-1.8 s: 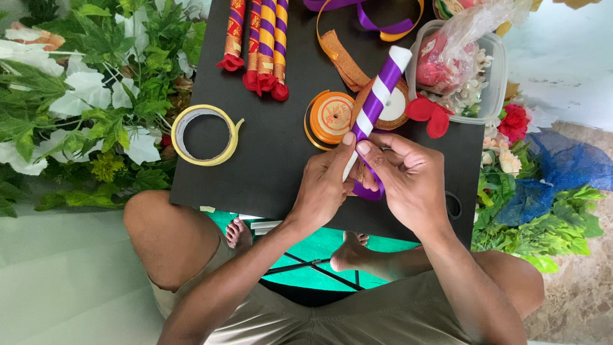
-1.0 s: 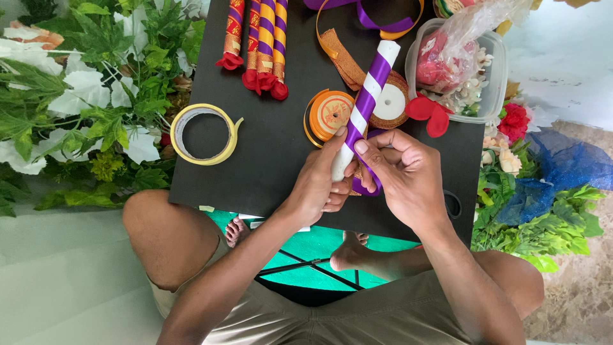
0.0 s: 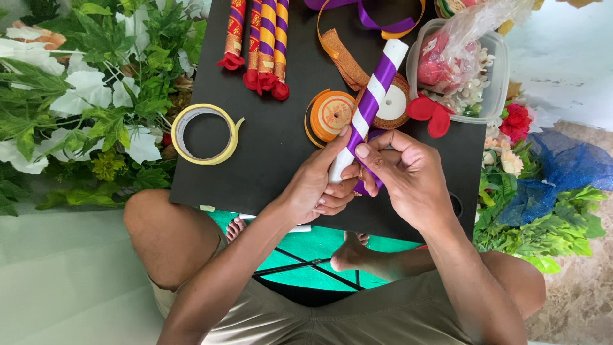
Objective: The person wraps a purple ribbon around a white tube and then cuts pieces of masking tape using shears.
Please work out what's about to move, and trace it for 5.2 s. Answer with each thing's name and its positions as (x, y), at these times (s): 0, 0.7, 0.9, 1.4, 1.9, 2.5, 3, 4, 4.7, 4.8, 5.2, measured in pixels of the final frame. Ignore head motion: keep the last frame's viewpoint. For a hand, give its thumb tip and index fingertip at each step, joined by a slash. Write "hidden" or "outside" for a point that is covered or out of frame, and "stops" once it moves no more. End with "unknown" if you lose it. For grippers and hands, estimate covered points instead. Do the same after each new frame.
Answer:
white tube: (360, 124) (368, 125) (373, 118) (363, 110) (364, 109) (368, 112) (373, 116) (366, 104) (374, 105) (372, 107) (379, 115)
purple ribbon strip: (356, 137) (363, 138) (368, 129) (358, 129) (356, 131) (360, 135) (363, 135) (357, 127) (370, 110) (370, 112) (375, 123)
left hand: (345, 125)/(346, 176) (351, 129)/(364, 179) (358, 134)/(366, 177) (350, 130)/(353, 174) (345, 124)/(345, 174) (340, 127)/(340, 179) (345, 124)/(359, 183) (339, 127)/(346, 172) (339, 129)/(342, 178) (338, 128)/(341, 178) (350, 141)/(362, 132)
right hand: (356, 150)/(354, 158) (363, 147)/(354, 150) (367, 140)/(359, 141) (359, 148)/(354, 151) (360, 147)/(357, 158) (361, 151)/(359, 155) (364, 146)/(356, 149) (360, 146)/(357, 155) (358, 151)/(353, 136) (361, 150)/(350, 148) (369, 162)/(360, 155)

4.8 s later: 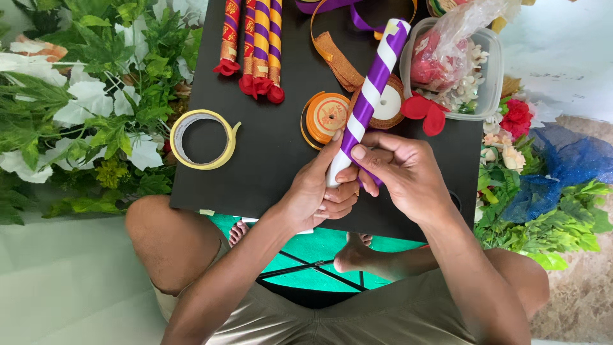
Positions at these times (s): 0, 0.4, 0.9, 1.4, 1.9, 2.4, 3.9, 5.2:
white tube: (365, 107) (372, 115) (336, 135) (330, 130) (326, 129) (322, 140) (317, 138) (316, 139)
purple ribbon strip: (363, 112) (368, 123) (336, 141) (332, 137) (330, 136) (327, 146) stops
left hand: (332, 129)/(337, 178) (344, 142)/(357, 133) (343, 162)/(338, 159) (341, 151)/(343, 151) (335, 151)/(342, 149) (332, 140)/(330, 152) (331, 134)/(331, 138) (327, 137)/(332, 136)
right hand: (355, 151)/(345, 149) (363, 162)/(355, 155) (340, 174)/(334, 172) (341, 168)/(348, 173) (349, 164)/(352, 169) (340, 172)/(344, 172) (344, 168)/(349, 165) (343, 171)/(349, 171)

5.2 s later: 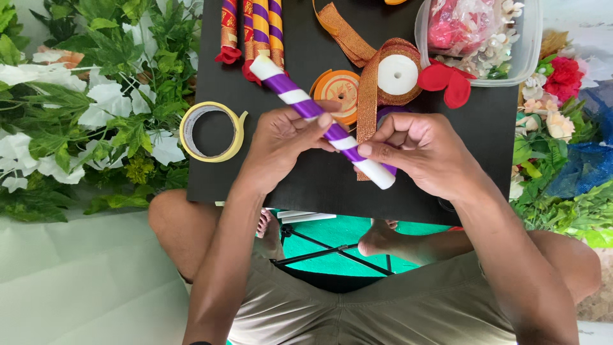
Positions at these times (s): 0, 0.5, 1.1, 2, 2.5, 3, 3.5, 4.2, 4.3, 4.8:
white tube: (323, 123) (321, 123) (320, 128) (320, 118) (320, 121) (316, 118) (313, 122) (314, 123) (314, 123) (314, 111)
purple ribbon strip: (332, 131) (331, 134) (330, 138) (320, 116) (316, 116) (313, 115) (312, 121) (314, 123) (313, 122) (315, 111)
left hand: (333, 120)/(341, 118) (338, 126)/(343, 129) (330, 133)/(338, 130) (339, 125)/(342, 121) (335, 130)/(342, 125) (342, 126)/(342, 126) (341, 130)/(343, 130) (334, 134)/(341, 126) (332, 132)/(339, 122) (343, 117)/(342, 120)

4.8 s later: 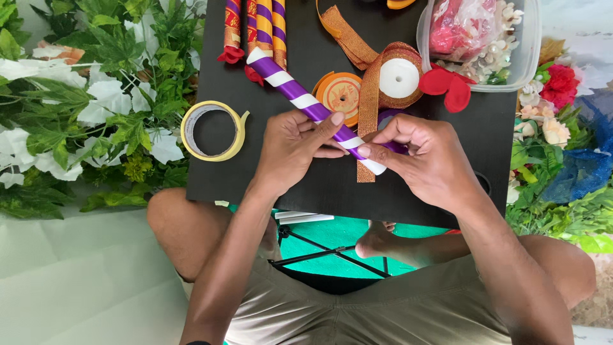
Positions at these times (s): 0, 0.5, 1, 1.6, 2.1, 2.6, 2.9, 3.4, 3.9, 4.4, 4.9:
white tube: (316, 112) (315, 113) (317, 116) (310, 120) (308, 122) (307, 121) (304, 121) (303, 123) (303, 124) (304, 113) (303, 115)
purple ribbon strip: (317, 112) (317, 115) (319, 118) (315, 123) (314, 126) (314, 126) (313, 125) (312, 129) (313, 129) (315, 122) (315, 124)
left hand: (345, 119)/(344, 122) (344, 124)/(347, 124) (338, 130)/(346, 124) (347, 133)/(346, 127) (343, 136)/(343, 128) (342, 133)/(342, 123) (344, 132)/(342, 126) (340, 139)/(339, 128) (341, 141)/(341, 127) (347, 132)/(348, 125) (342, 136)/(344, 127)

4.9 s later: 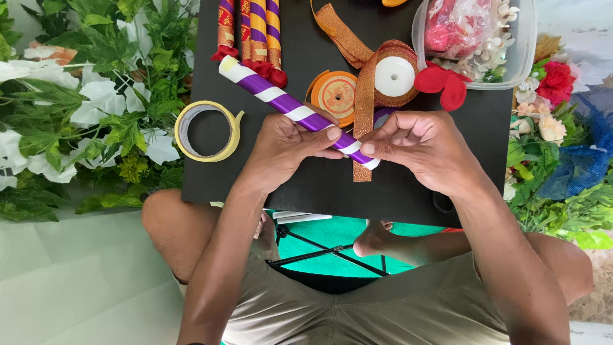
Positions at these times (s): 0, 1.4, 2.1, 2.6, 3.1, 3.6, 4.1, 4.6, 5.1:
white tube: (299, 114) (296, 119) (293, 123) (305, 103) (288, 144) (286, 158) (283, 158) (226, 140) (163, 142)
purple ribbon strip: (311, 123) (310, 128) (287, 118) (299, 99) (288, 144) (286, 158) (283, 158) (226, 140) (163, 142)
left hand: (338, 135)/(340, 126) (333, 144)/(337, 126) (332, 152)/(335, 130) (345, 150)/(342, 155) (346, 172)/(344, 137) (351, 179)/(342, 172) (348, 174)/(337, 170) (288, 127)/(281, 123) (206, 115)/(210, 118)
right hand: (366, 152)/(372, 150) (368, 154)/(367, 148) (368, 156)/(354, 141) (372, 145)/(370, 121) (350, 168)/(351, 146) (350, 173)/(347, 153) (348, 166)/(347, 153) (346, 178)/(345, 178) (234, 206)/(233, 212)

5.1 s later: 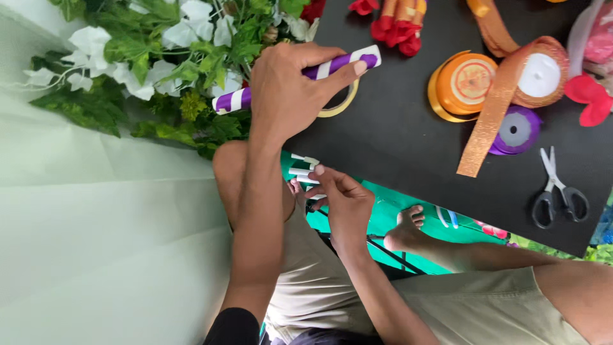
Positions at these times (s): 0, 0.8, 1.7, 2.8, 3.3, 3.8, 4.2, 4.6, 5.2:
white tube: (297, 80) (309, 83) (384, 129) (389, 129) (388, 130) (394, 131) stops
purple ribbon strip: (297, 80) (309, 83) (384, 129) (389, 129) (388, 130) (394, 131) stops
small piece of masking tape: (311, 161) (306, 166) (473, 142) (472, 141) (471, 140) (480, 140) (477, 143) (484, 146) (483, 144)
left hand: (363, 63)/(350, 69) (376, 69)/(357, 84) (455, 147)/(436, 141) (467, 146)/(418, 152) (464, 145)/(418, 151) (467, 149)/(438, 151) (469, 148)/(453, 139) (473, 150)/(453, 139) (479, 149)/(459, 136)
right hand: (319, 168)/(313, 173) (310, 169)/(306, 183) (469, 154)/(481, 151) (466, 152)/(475, 150) (463, 153)/(475, 149) (471, 153)/(488, 137) (477, 151)/(477, 143) (491, 146)/(469, 139) (480, 155)/(474, 140)

